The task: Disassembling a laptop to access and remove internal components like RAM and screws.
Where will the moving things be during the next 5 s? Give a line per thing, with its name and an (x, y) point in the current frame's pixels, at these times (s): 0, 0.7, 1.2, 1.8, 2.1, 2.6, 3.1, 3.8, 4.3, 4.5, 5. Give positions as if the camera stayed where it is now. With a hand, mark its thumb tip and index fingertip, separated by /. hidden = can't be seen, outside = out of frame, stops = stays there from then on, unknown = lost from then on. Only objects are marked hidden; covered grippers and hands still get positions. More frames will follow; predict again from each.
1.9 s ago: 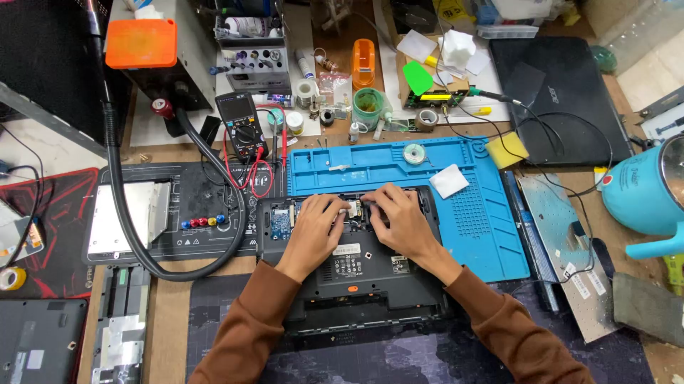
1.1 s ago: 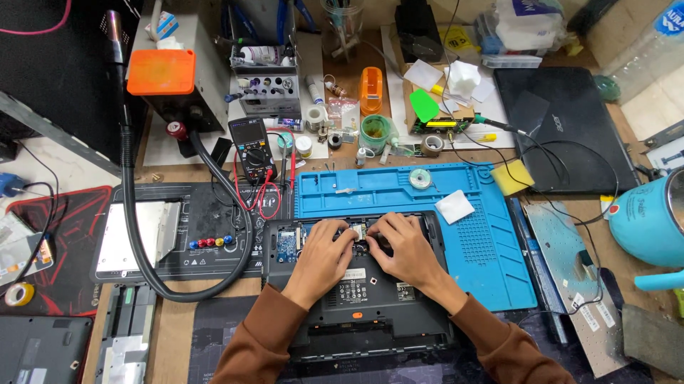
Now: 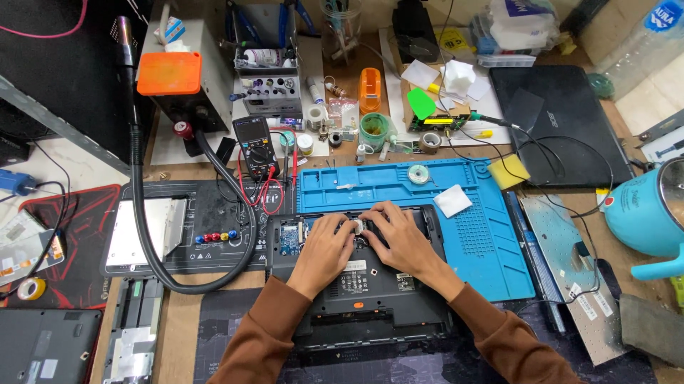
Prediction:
small wireless card with white label: (358, 226) (358, 226) (360, 224) (356, 228) (354, 229) (353, 173) (345, 174) stops
left hand: (351, 236)/(356, 226) (352, 236)/(356, 227) (353, 235)/(355, 222) (358, 236)/(348, 222) (359, 237)/(344, 226) (356, 233)/(346, 218) (337, 227)/(345, 221) (343, 231)/(348, 228) (351, 236)/(352, 231) stops
right hand: (366, 232)/(362, 219) (367, 230)/(364, 219) (366, 230)/(363, 215) (363, 235)/(362, 220) (360, 232)/(357, 234) (359, 173)/(360, 177) (353, 199)/(352, 196) (370, 231)/(369, 228) (363, 221)/(365, 224) (362, 223)/(364, 226) (366, 242)/(360, 229)

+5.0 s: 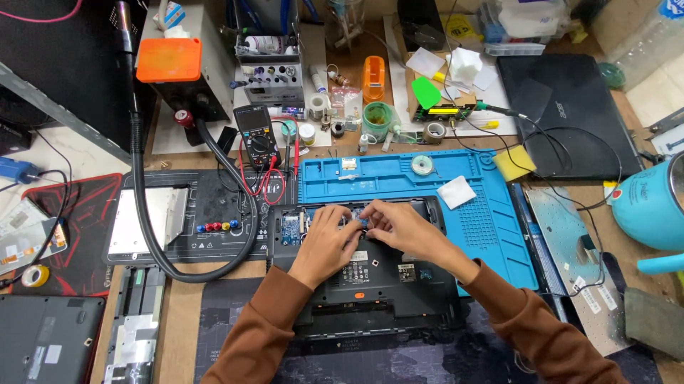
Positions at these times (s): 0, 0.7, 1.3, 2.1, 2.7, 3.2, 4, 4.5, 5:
left hand: (356, 232)/(357, 230) (354, 237)/(352, 220) (353, 241)/(350, 226) (353, 242)/(350, 226) (352, 241)/(349, 221) (352, 241)/(348, 222) (344, 233)/(342, 231) (342, 234)/(339, 232) (329, 235)/(334, 232)
right hand: (369, 233)/(364, 220) (375, 234)/(369, 230) (368, 229)/(371, 231) (369, 232)/(370, 231) (368, 229)/(368, 226) (364, 232)/(363, 226) (357, 232)/(360, 229) (357, 227)/(355, 226) (351, 227)/(349, 226)

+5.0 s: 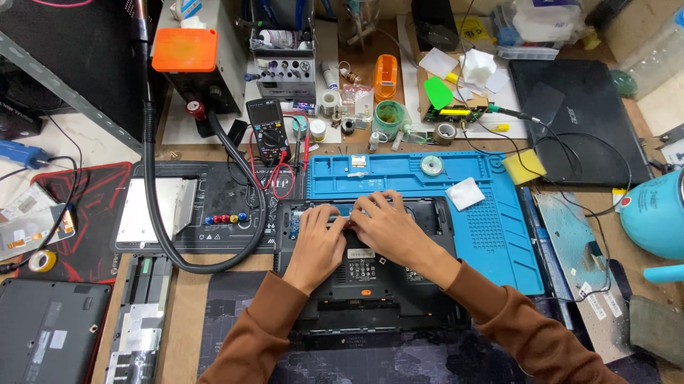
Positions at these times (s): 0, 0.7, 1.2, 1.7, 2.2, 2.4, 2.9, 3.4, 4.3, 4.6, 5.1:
thin white antenna wire: hidden (334, 221) (333, 221) (334, 221) (334, 221) (333, 221) (332, 222) (329, 221) (321, 221) (316, 227) (313, 224)
left hand: (337, 231)/(343, 228) (332, 238)/(340, 231) (333, 240)/(341, 231) (333, 239)/(340, 231) (333, 239)/(340, 232) (333, 240)/(340, 232) (332, 240)/(338, 232) (331, 239)/(337, 230) (302, 231)/(315, 220) (300, 232)/(314, 221) (293, 231)/(310, 218)
right hand: (359, 223)/(357, 222) (356, 225)/(359, 225) (353, 225)/(358, 226) (353, 228)/(357, 228) (349, 228)/(354, 228) (350, 228)/(356, 228) (351, 229)/(350, 231) (353, 226)/(351, 227) (343, 222)/(339, 223) (330, 227)/(334, 229) (328, 227)/(326, 224)

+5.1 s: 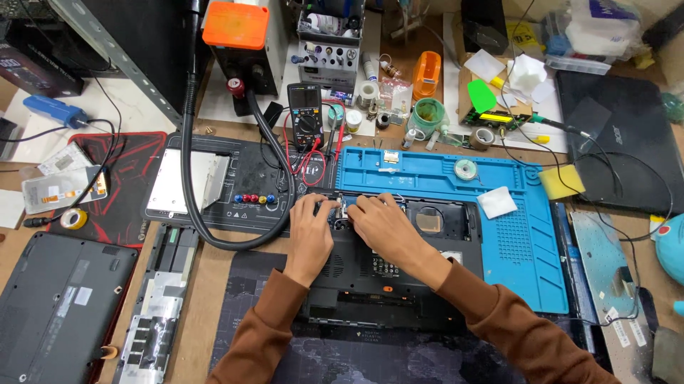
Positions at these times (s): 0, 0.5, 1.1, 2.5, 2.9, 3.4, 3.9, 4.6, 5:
thin white antenna wire: (341, 214) (335, 212) (336, 211) (385, 215) stops
left hand: (319, 219)/(338, 208) (321, 217)/(330, 220) (322, 219)/(332, 224) (372, 225)/(366, 227) (345, 204)/(332, 192) (320, 214)/(313, 195) (341, 209)/(346, 195) (369, 187)/(345, 196) (372, 198)/(340, 205)
right hand: (355, 220)/(354, 216) (344, 221)/(344, 217) (349, 219)/(345, 219) (443, 208)/(441, 204) (502, 209)/(494, 201) (483, 231)/(482, 223) (482, 231)/(483, 226) (474, 287)/(484, 264) (396, 347)/(379, 334)

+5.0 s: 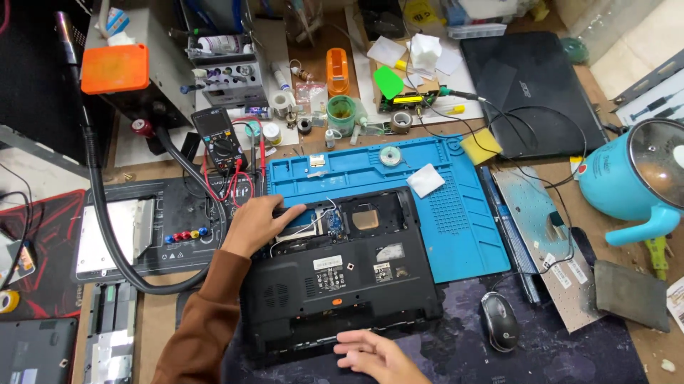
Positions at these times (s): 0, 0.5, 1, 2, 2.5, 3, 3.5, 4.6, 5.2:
black laptop with open underside bay: (335, 273) (333, 270) (351, 241) (349, 269) (334, 268) (321, 264) (322, 259) (336, 262) (345, 266)
left hand: (302, 207)/(273, 221) (291, 213)/(261, 228) (267, 289)/(275, 296) (250, 298)/(262, 295) (255, 273)/(262, 281) (243, 282)/(252, 292) (244, 284)/(251, 297) (257, 284)/(260, 303) (301, 325)/(309, 335)
right hand: (350, 347)/(337, 337) (359, 350)/(366, 349) (430, 244)/(418, 228) (436, 259)/(427, 245) (410, 247)/(401, 230) (401, 240)/(395, 219) (401, 233)/(398, 213) (385, 219)/(381, 202) (345, 193)/(340, 194)

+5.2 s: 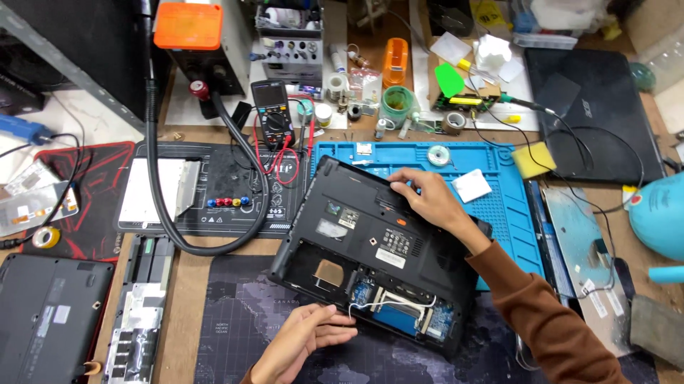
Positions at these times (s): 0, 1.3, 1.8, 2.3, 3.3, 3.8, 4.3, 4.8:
precision screwdriver with blue cap: (256, 57) (256, 57) (257, 58) (257, 60) (316, 187) (296, 208) (287, 206) (287, 210)
left hand: (335, 306)/(342, 317) (277, 147)/(286, 152) (245, 122)/(259, 127) (250, 123)/(263, 129) (312, 213)/(314, 209) (297, 224)/(299, 223) (296, 225)/(298, 225) (295, 229)/(303, 222)
right hand: (394, 184)/(387, 184) (314, 132)/(312, 112) (258, 72)/(244, 51) (260, 63)/(247, 55) (313, 190)/(322, 166) (296, 203)/(298, 184) (285, 208)/(288, 188) (278, 215)/(287, 198)

